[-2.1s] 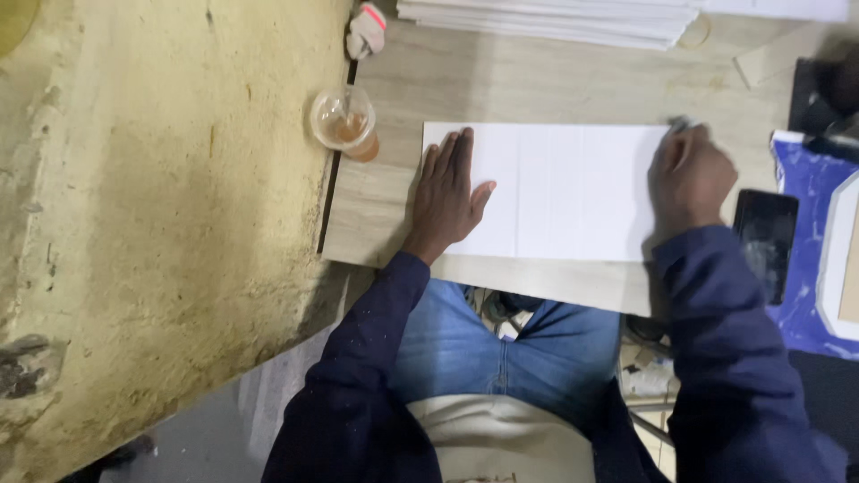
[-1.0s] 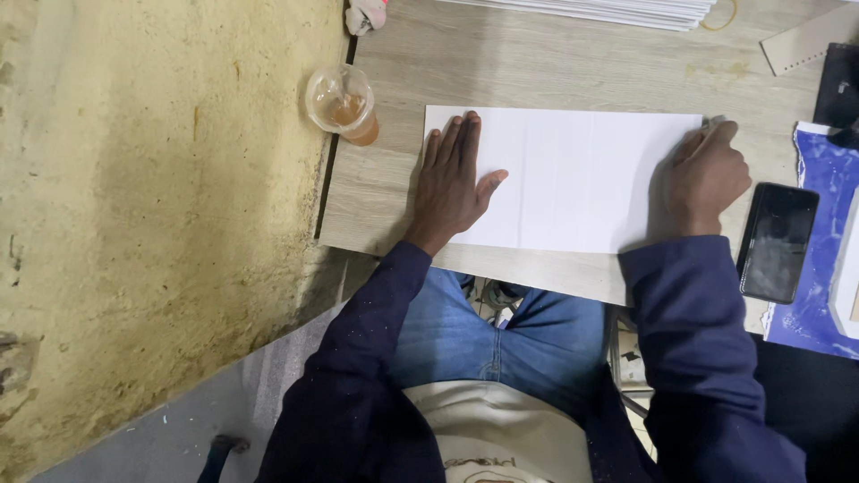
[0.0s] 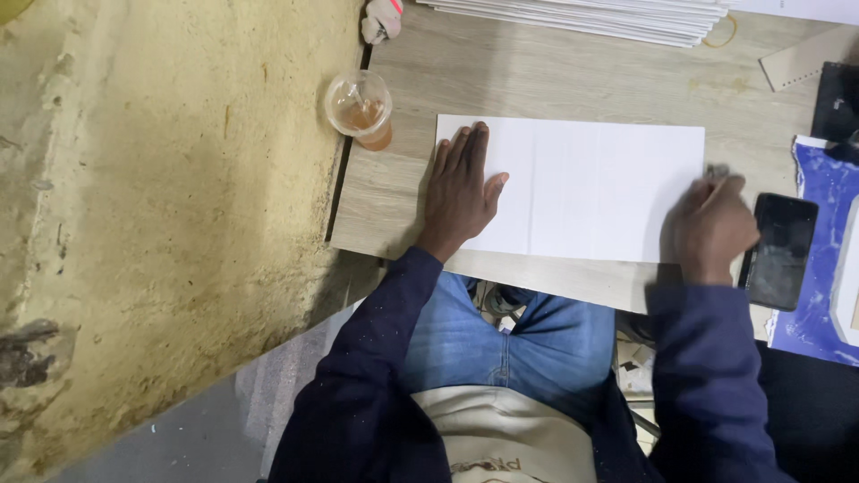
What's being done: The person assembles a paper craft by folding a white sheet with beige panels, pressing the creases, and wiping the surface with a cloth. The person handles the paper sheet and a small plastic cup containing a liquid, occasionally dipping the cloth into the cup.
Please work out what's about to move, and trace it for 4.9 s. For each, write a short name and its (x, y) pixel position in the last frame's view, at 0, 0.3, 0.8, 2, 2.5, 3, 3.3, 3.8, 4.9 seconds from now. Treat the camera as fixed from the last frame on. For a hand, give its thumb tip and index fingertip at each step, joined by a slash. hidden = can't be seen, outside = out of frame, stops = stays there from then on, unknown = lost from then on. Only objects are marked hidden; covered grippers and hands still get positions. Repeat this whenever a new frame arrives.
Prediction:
gray sock used as a cloth: (715, 174) (577, 215) (675, 160) (475, 213) (686, 175) (634, 180) (586, 138) (457, 248) (435, 134)
left hand: (508, 176)/(486, 129) (506, 177)/(491, 135) (493, 173)/(488, 134) (463, 155)/(456, 124) (486, 184)/(477, 139) (482, 179)/(475, 138) (478, 180)/(470, 141) (448, 210)/(463, 189) outside
right hand: (694, 185)/(707, 190) (571, 228)/(577, 228) (662, 183)/(678, 187) (468, 217)/(476, 218) (655, 196)/(661, 199) (609, 195)/(609, 192) (584, 159)/(587, 161) (442, 268)/(446, 261) unknown

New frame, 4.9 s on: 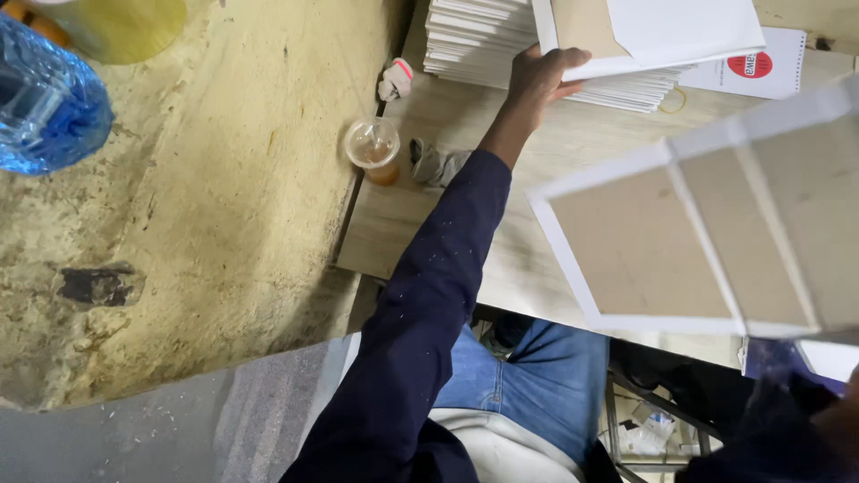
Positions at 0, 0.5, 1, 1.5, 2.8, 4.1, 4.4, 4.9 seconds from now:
white paper-covered board with beige panels: (647, 27) (519, 259) (510, 306) (570, 266) (534, 291) (526, 256) stops
gray sock used as a cloth: (438, 164) (438, 164) (531, 108) (574, 115) stops
left hand: (585, 56)/(574, 53) (476, 310)/(474, 296) (454, 339)/(457, 324) (520, 307)/(543, 263) (454, 237)/(452, 216) (522, 221)/(530, 205) (519, 218)/(527, 182) (505, 214)/(503, 189)

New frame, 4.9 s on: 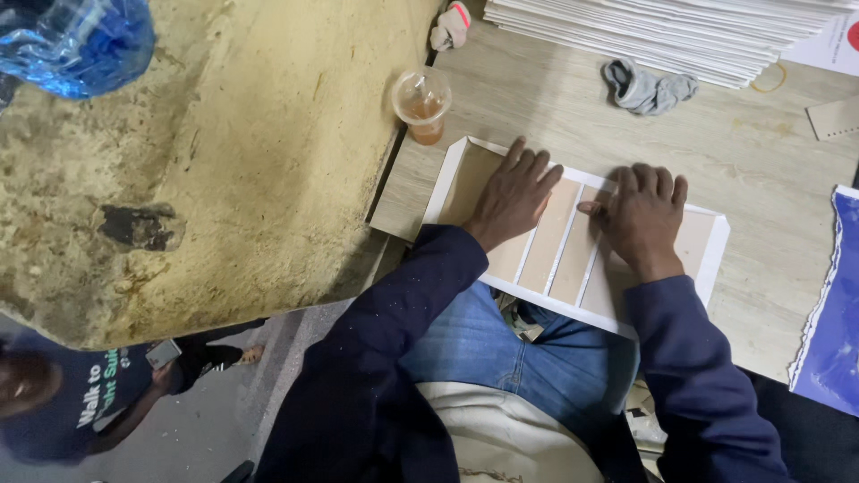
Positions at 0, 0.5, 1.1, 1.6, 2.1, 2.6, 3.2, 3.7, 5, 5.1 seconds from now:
white paper-covered board with beige panels: (569, 241) (569, 239) (574, 243) (569, 238) (569, 238) (569, 238) (569, 238) (555, 269) (572, 230) (574, 230)
gray sock used as a cloth: (647, 89) (647, 89) (647, 89) (560, 134) (580, 182) (597, 165) (627, 80) (634, 82) stops
left hand: (553, 192)/(555, 165) (526, 180)/(517, 158) (505, 174)/(487, 147) (498, 175)/(509, 144) (495, 177)/(502, 152) (499, 173)/(504, 169) (492, 312)/(500, 304) (479, 267)/(466, 255) (503, 147)/(502, 137) (520, 158)/(519, 141)
right hand: (585, 205)/(620, 182) (591, 206)/(641, 189) (616, 212)/(676, 196) (570, 147)/(567, 136) (607, 203)/(597, 195) (608, 189)/(604, 179) (594, 149)/(620, 115) (511, 234)/(491, 135) (597, 205)/(632, 176) (579, 201)/(617, 170)

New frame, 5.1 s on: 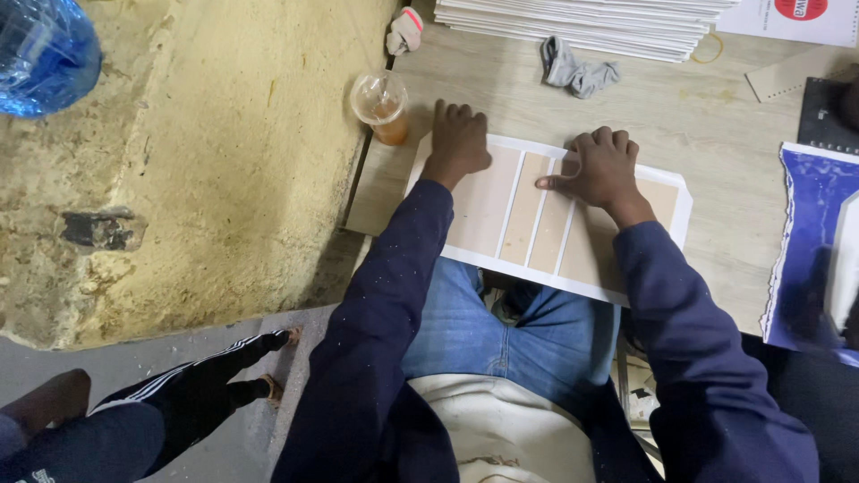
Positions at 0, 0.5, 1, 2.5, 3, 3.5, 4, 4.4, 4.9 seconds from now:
gray sock used as a cloth: (577, 70) (577, 70) (577, 70) (577, 70) (572, 154) (531, 147) (539, 131) (602, 166) (439, 128)
left hand: (483, 153)/(480, 137) (534, 181)/(536, 158) (531, 181)/(541, 173) (495, 175)/(517, 151) (496, 175)/(514, 165) (488, 169)/(490, 140) (480, 166)/(477, 143) (470, 164)/(470, 149) (482, 178)/(473, 193)
right hand: (541, 187)/(574, 155) (541, 185)/(552, 176) (543, 184)/(548, 164) (596, 196)/(619, 186) (584, 170)/(583, 160) (540, 167)/(536, 158) (534, 153)/(529, 149) (607, 186)/(602, 178) (450, 140)/(450, 139)

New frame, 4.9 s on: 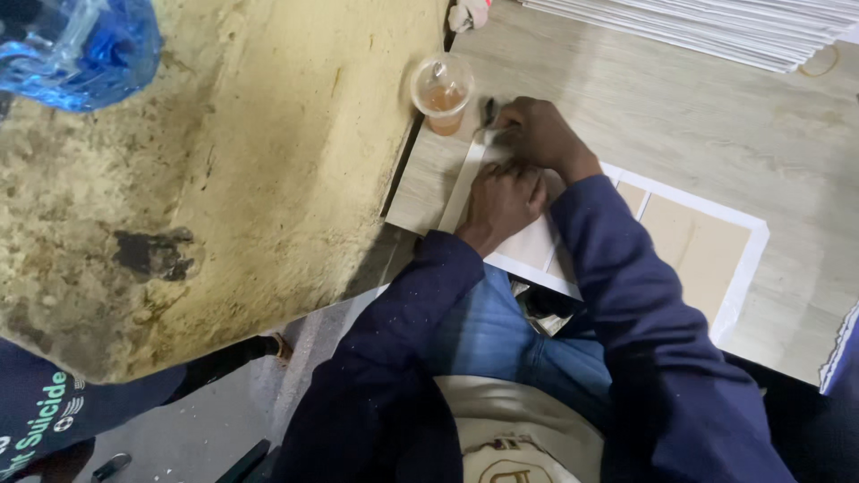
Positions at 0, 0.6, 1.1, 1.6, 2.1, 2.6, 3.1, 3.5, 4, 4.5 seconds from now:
white paper-covered board with beige panels: (601, 235) (563, 300) (577, 280) (573, 280) (571, 284) (572, 289) (571, 286) (569, 282) (558, 279) (561, 280)
gray sock used as a cloth: (494, 121) (642, 72) stops
left hand: (540, 186)/(527, 200) (470, 254)/(450, 223) (506, 153)/(506, 161) (536, 133)/(536, 130) (541, 147)/(540, 140) (532, 157)/(537, 167) (530, 161)/(535, 163) (538, 142)/(544, 141) (538, 177)/(542, 159) (546, 169)/(548, 154)
right hand: (503, 134)/(503, 132) (629, 242)/(644, 254) (653, 136)/(646, 133) (692, 152)/(686, 154) (696, 157)/(688, 176) (697, 163)/(691, 178) (701, 172)/(695, 184) (675, 161)/(674, 162) (557, 182)/(576, 160) (575, 183)/(631, 158)

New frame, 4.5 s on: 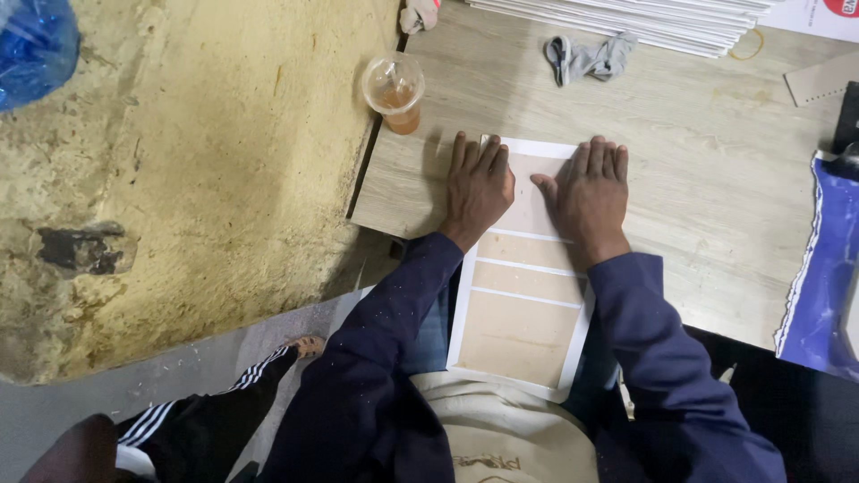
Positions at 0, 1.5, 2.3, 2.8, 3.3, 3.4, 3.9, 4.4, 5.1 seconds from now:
white paper-covered board with beige panels: (529, 267) (534, 265) (640, 206) (537, 268) (537, 271) stops
gray sock used as a cloth: (588, 59) (649, 47) (664, 64) (674, 76) stops
left hand: (506, 159)/(507, 143) (483, 148)/(488, 146) (452, 134)/(468, 137) (486, 134)/(498, 132) (493, 144)/(496, 137) (493, 144)/(496, 139) (488, 146)/(490, 140) (482, 156)/(490, 148) (498, 149)/(504, 139)
right hand: (535, 171)/(588, 144) (620, 126)/(627, 75) outside (649, 171)/(644, 161) (652, 148)/(656, 145) (647, 151)/(651, 148) (641, 170)/(639, 171) (648, 171)/(648, 177) (648, 168)/(636, 165)

